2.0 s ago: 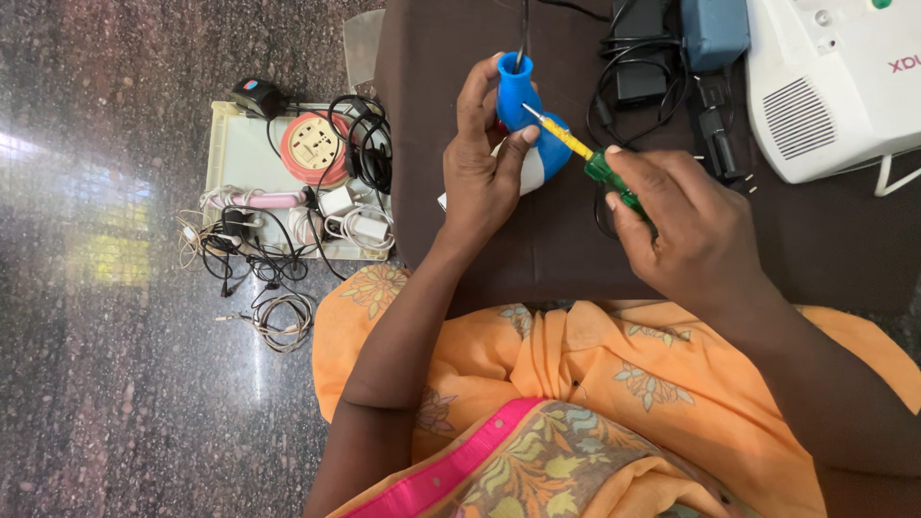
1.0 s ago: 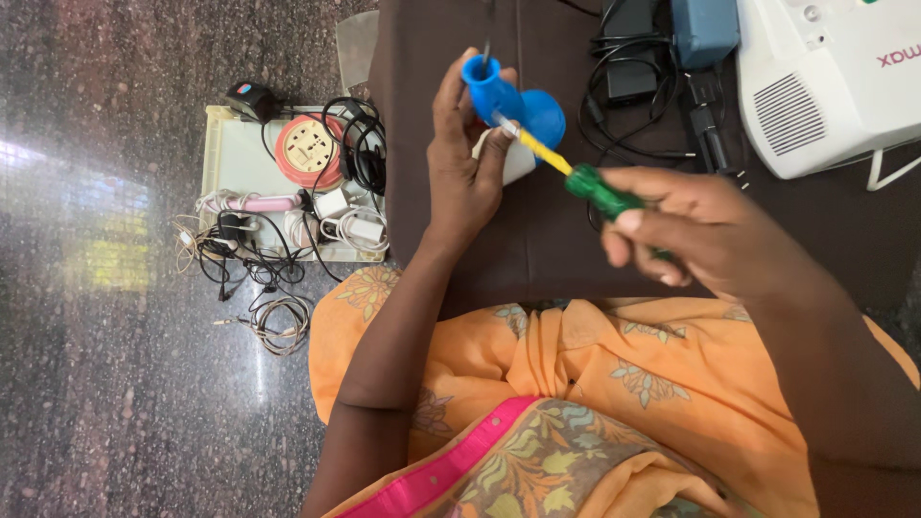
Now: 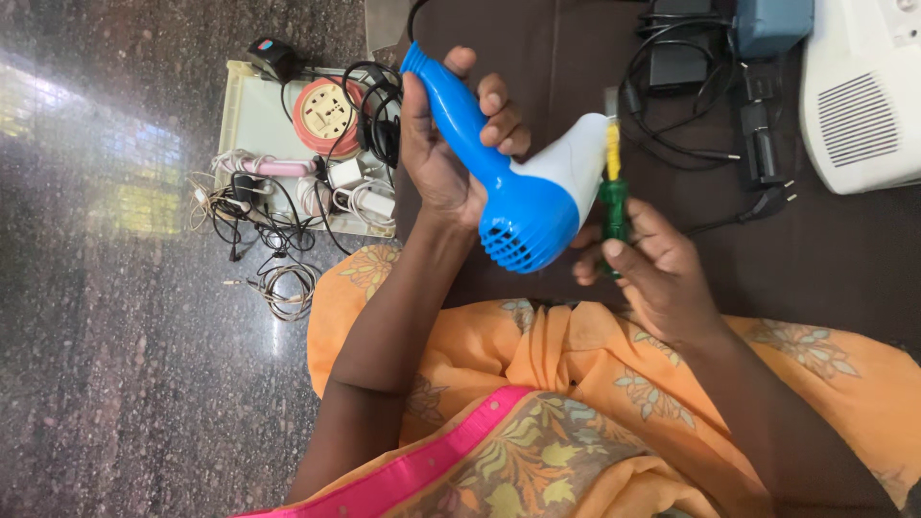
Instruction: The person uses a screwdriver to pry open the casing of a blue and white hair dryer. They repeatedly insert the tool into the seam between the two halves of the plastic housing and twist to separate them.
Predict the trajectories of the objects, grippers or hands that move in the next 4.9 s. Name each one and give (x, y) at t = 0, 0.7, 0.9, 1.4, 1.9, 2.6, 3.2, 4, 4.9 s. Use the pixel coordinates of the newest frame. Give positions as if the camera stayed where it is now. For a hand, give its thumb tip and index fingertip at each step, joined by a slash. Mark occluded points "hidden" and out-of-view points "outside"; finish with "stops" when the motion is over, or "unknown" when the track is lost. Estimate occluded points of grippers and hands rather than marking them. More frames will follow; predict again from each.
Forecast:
blue and white hair dryer: (511, 184) (560, 155) (563, 148) (566, 145) (563, 136) (566, 133) (570, 125) (573, 123) (567, 109)
green and yellow screwdriver: (613, 190) (697, 123) (702, 105) (688, 128) (694, 135) (702, 140) (703, 135) (700, 128) (683, 125)
left hand: (402, 81)/(464, 54) (486, 79)/(534, 58) (512, 77)/(540, 58) (518, 66)/(542, 58) (528, 62)/(539, 76) (516, 66)/(536, 63) (523, 62)/(538, 57) (520, 61)/(540, 40) (573, 94)/(538, 46)
right hand: (612, 245)/(597, 202) (631, 191)/(630, 157) (638, 173)/(632, 137) (644, 164)/(638, 128) (648, 170)/(646, 138) (657, 173)/(652, 140) (657, 165)/(656, 125) (658, 159)/(655, 115) (646, 164)/(653, 106)

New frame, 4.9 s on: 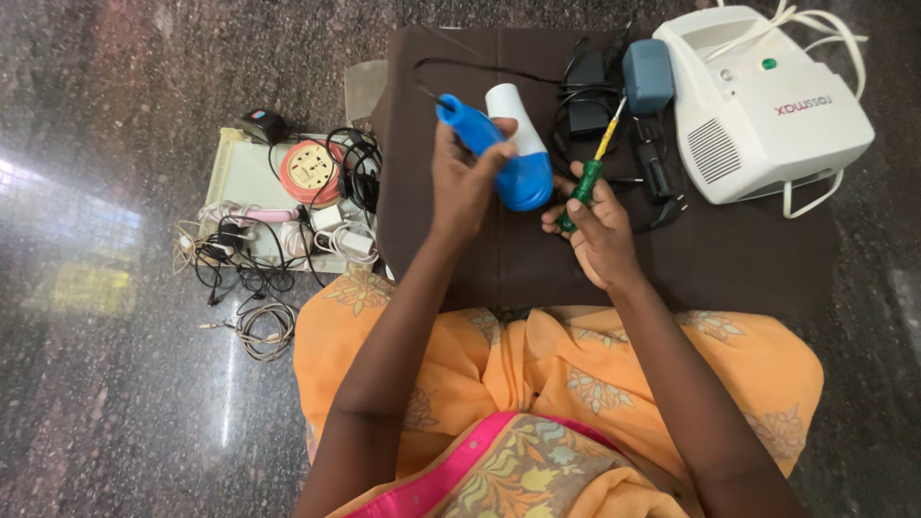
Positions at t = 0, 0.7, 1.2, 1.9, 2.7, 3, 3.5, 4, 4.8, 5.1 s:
blue and white hair dryer: (508, 155) (509, 165) (506, 152) (504, 146) (505, 146) (507, 148) (506, 145) (507, 142) (495, 140) (514, 128)
green and yellow screwdriver: (593, 168) (590, 170) (584, 174) (557, 202) (556, 202) (556, 198) (553, 201) (554, 200) (556, 184) (570, 183)
left hand: (510, 143)/(483, 114) (529, 178)/(478, 138) (511, 160)/(483, 112) (499, 153)/(472, 103) (502, 154)/(475, 105) (505, 157)/(479, 107) (503, 156)/(478, 105) (501, 154)/(481, 102) (488, 153)/(469, 100) (505, 139)/(486, 83)
right hand: (570, 196)/(571, 158) (570, 199)/(567, 164) (561, 198)/(566, 163) (568, 229)/(574, 198) (572, 229)/(575, 199) (570, 227)/(577, 199) (573, 238)/(577, 210) (569, 241)/(576, 204) (587, 215)/(592, 190) (612, 198)/(606, 186)

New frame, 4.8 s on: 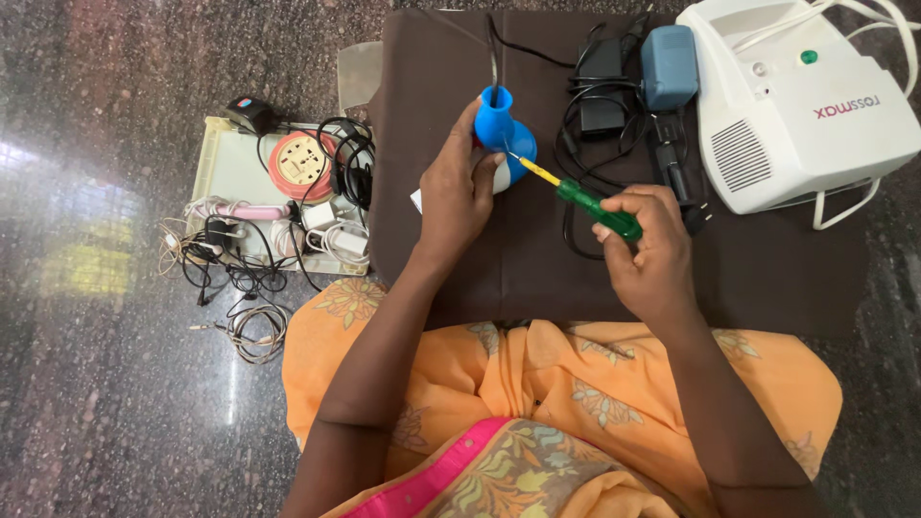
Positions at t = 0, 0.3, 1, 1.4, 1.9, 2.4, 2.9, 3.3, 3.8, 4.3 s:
blue and white hair dryer: (504, 141) (526, 128) (513, 134) (518, 135) (520, 135) (521, 136) (525, 137) stops
green and yellow screwdriver: (570, 191) (584, 188) (587, 181) (591, 182) (601, 181) (600, 183) (597, 189) (597, 192) stops
left hand: (496, 154)/(476, 96) (515, 139)/(496, 78) (507, 144)/(481, 84) (510, 146)/(486, 91) (515, 148)/(491, 91) (515, 148)/(494, 90) (519, 148)/(497, 92) (521, 151)/(498, 93) (522, 153)/(504, 94) (524, 152)/(506, 92)
right hand: (603, 226)/(610, 200) (630, 207)/(624, 192) (629, 216)/(630, 190) (649, 207)/(647, 190) (663, 212)/(670, 191) (648, 220)/(655, 193) (653, 217)/(648, 198) (647, 230)/(644, 202) (633, 238)/(628, 202) (616, 241)/(626, 203)

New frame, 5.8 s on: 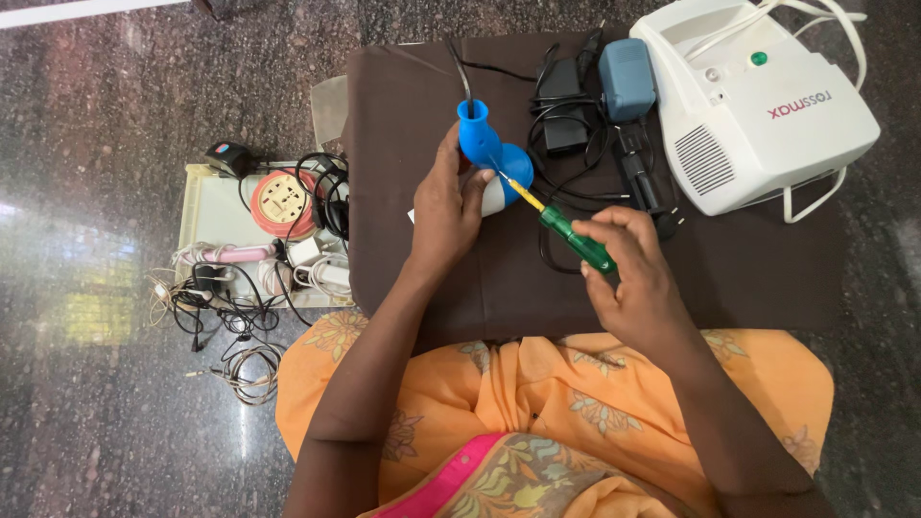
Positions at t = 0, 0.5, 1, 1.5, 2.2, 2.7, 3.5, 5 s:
green and yellow screwdriver: (553, 219) (557, 212) (560, 213) (561, 208) (564, 215) (566, 212) (564, 201) (578, 220)
left hand: (487, 171)/(464, 119) (487, 171)/(462, 121) (490, 173)/(465, 121) (490, 173)/(465, 121) (495, 177)/(474, 123) (493, 176)/(470, 123) (490, 171)/(463, 121) (508, 176)/(472, 121)
right hand: (584, 265)/(581, 225) (603, 237)/(602, 216) (608, 225)/(598, 214) (598, 243)/(600, 218) (601, 246)/(596, 216) (608, 255)/(608, 227) (631, 209)/(606, 213) (593, 252)/(608, 219)

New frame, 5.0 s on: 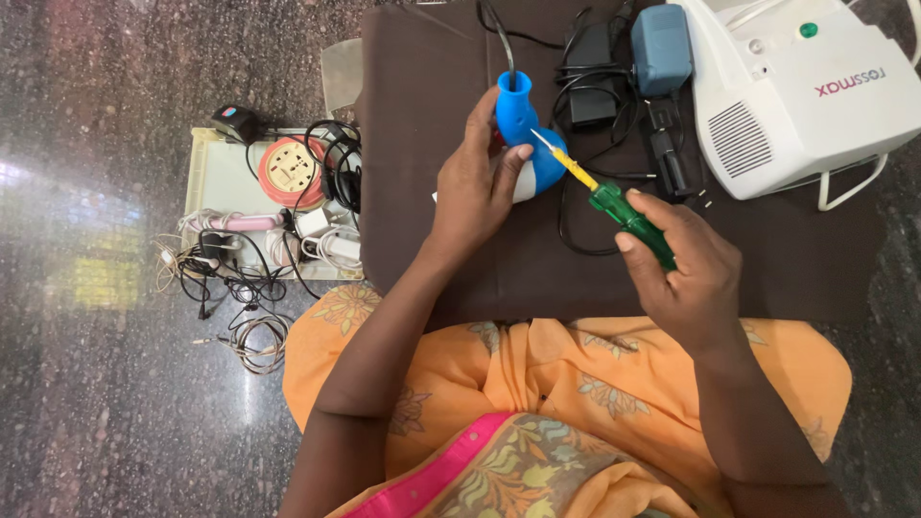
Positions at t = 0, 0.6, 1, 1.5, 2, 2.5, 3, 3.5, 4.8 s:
blue and white hair dryer: (530, 138) (530, 138) (530, 138) (521, 137) (557, 120) (548, 119) (547, 119) (528, 120) (531, 121)
green and yellow screwdriver: (606, 197) (600, 179) (591, 186) (605, 192) (633, 187) (616, 183) (619, 175) (585, 183) (585, 183)
left hand: (531, 147)/(494, 86) (533, 147)/(500, 85) (534, 146)/(503, 84) (525, 154)/(505, 106) (566, 131)/(551, 68) (558, 125)/(541, 61) (550, 125)/(534, 61) (540, 127)/(522, 70) (540, 129)/(523, 75)
right hand: (620, 232)/(639, 197) (614, 221)/(630, 181) (608, 224)/(621, 185) (625, 224)/(637, 189) (645, 219)/(661, 185) (632, 215)/(623, 190) (634, 205)/(651, 168) (601, 222)/(614, 186) (585, 213)/(600, 171)

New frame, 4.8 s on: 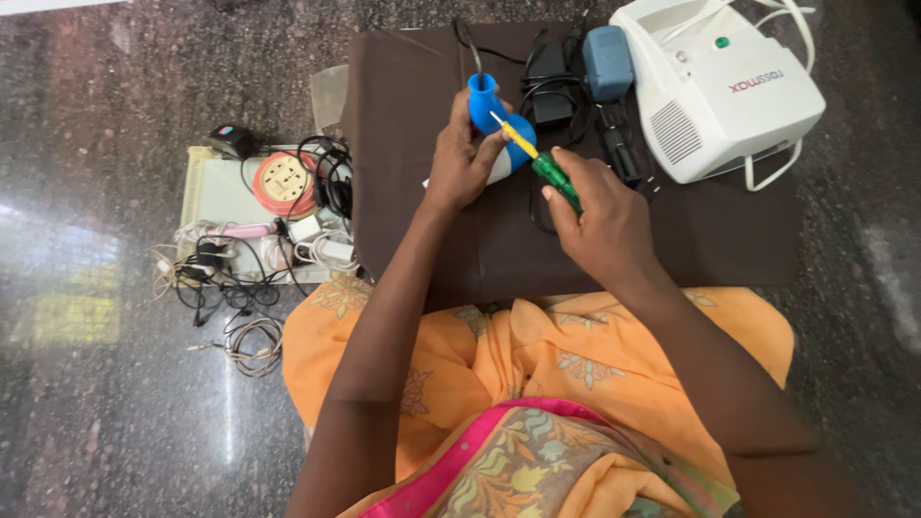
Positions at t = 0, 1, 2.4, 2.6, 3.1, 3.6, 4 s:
green and yellow screwdriver: (544, 164) (541, 174) (539, 185) (539, 188) (548, 170) (538, 188) (562, 198)
right hand: (547, 190)/(556, 152) (539, 206)/(544, 161) (548, 182)/(528, 184) (538, 200)/(528, 178) (561, 195)/(556, 157) (554, 192)/(525, 179) (557, 224)/(553, 180)

